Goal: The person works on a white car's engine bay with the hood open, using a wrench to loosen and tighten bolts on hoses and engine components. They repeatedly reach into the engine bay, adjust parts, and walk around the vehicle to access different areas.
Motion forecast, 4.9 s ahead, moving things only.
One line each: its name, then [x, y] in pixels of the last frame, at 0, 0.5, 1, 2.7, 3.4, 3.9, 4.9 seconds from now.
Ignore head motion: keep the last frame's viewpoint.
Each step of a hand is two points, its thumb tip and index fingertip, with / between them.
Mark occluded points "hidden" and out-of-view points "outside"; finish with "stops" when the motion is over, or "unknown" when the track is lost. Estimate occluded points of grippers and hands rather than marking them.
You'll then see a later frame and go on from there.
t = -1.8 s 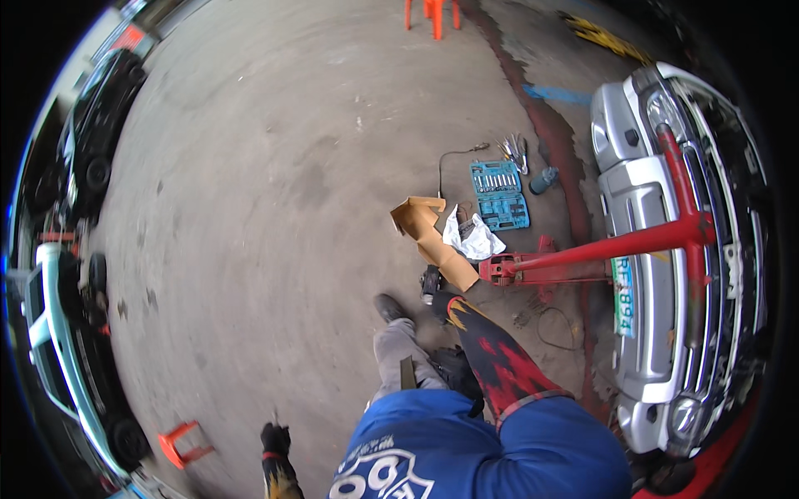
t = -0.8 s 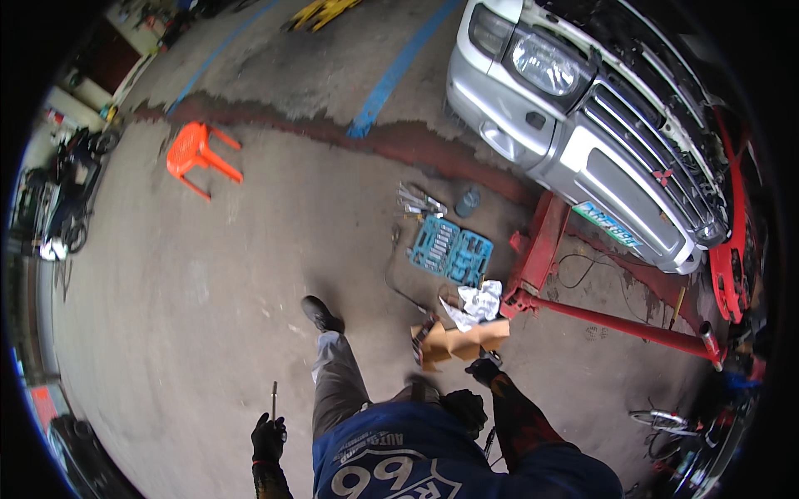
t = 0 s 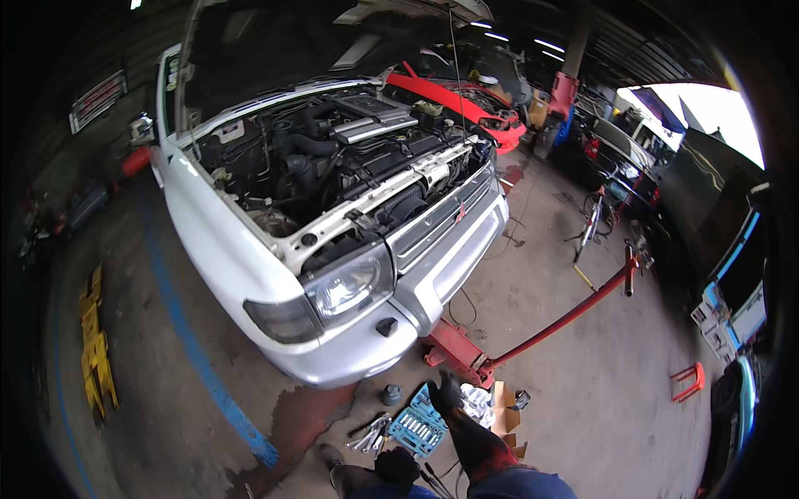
silver socket wrench: [306, 481] [160, 320] [222, 141] [294, 150] stops
left hand: outside [156, 347]/[156, 349] [207, 151]/[207, 149] [288, 152]/[285, 157] stops
right hand: [428, 383]/[440, 371] [286, 237]/[297, 217] [252, 157]/[263, 149] [248, 174]/[262, 163] [248, 175]/[262, 162] unknown

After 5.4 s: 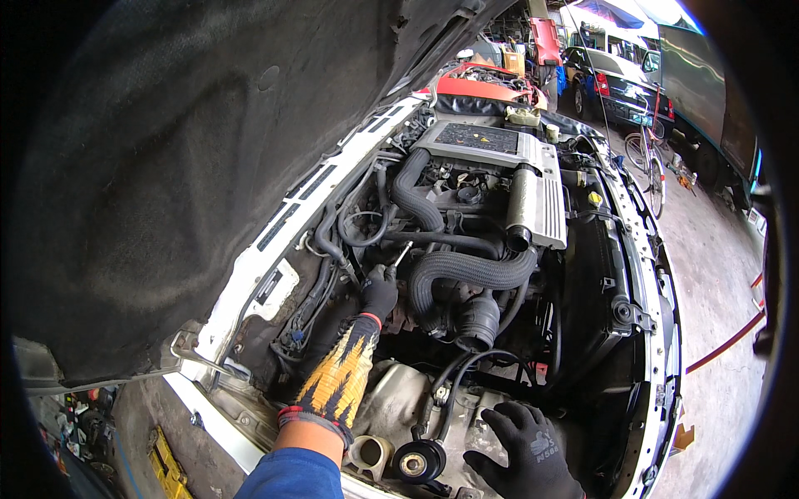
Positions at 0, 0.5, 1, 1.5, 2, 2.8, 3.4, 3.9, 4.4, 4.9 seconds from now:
right hand: [477, 456]/[493, 413] [476, 455]/[492, 414] [476, 458]/[491, 416] [484, 310]/[484, 283] [461, 229]/[464, 218] stops

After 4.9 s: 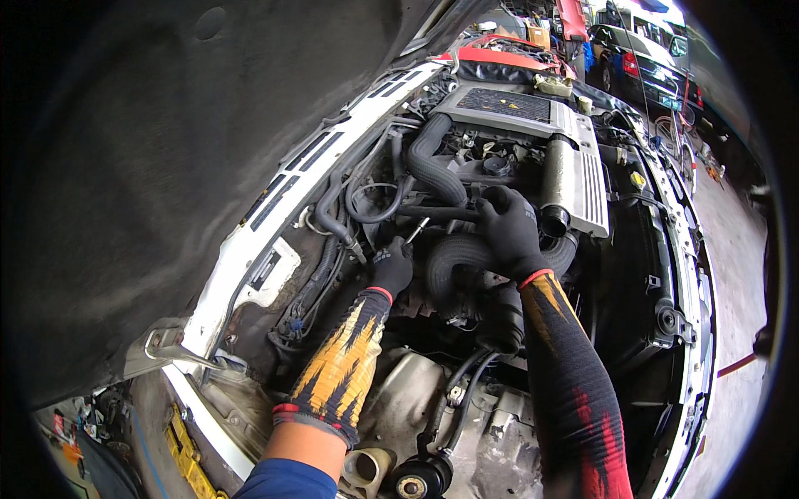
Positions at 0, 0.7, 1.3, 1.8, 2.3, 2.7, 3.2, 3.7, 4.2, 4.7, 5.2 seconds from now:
left hand: [406, 252]/[402, 249] [402, 236]/[399, 237] [403, 234]/[399, 235] [405, 233]/[400, 231] [406, 232]/[400, 232] [408, 236]/[401, 239] [409, 242]/[402, 247] [410, 239]/[404, 244] [416, 243]/[410, 245] [421, 234]/[422, 246] [420, 237]/[414, 243]

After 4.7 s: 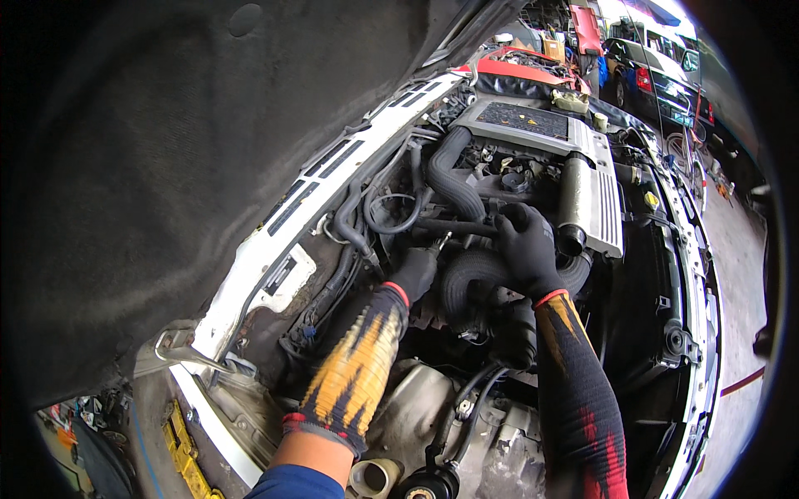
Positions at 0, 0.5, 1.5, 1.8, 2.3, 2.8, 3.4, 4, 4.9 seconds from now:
left hand: [437, 247]/[438, 259] [436, 250]/[429, 255] [436, 241]/[428, 246] [426, 254]/[421, 260] [429, 250]/[423, 258] [426, 251]/[420, 256] [428, 250]/[422, 260] [430, 260]/[428, 259] [430, 248]/[419, 252]
right hand: [502, 219]/[508, 212] [503, 220]/[508, 213] [501, 222]/[506, 211] [501, 221]/[507, 211] [503, 222]/[506, 211] [497, 231]/[503, 218] [493, 233]/[501, 218] [494, 230]/[503, 213] [467, 233]/[473, 221]

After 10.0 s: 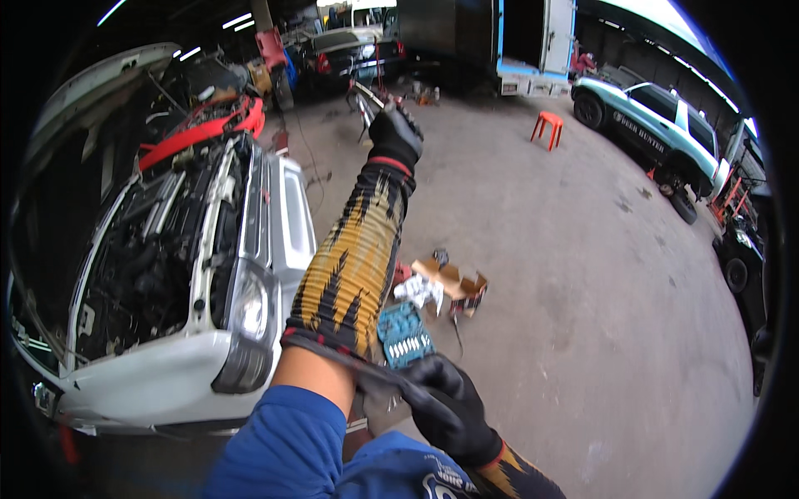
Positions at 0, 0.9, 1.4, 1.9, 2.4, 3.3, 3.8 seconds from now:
silver socket wrench: [370, 97] [528, 174] [475, 132] [429, 102] [311, 48] [302, 158] [298, 160]
left hand: [395, 98]/[396, 106] [518, 178]/[516, 177] [577, 175]/[575, 174] [499, 153]/[497, 155] [404, 134]/[403, 138] [316, 159]/[313, 163] [303, 159]/[298, 162]
right hand: [400, 405]/[394, 395] [546, 192]/[541, 181] [541, 139]/[538, 131] [514, 104]/[506, 96] [462, 78]/[458, 78] [348, 105]/[342, 108] [301, 157]/[295, 159]

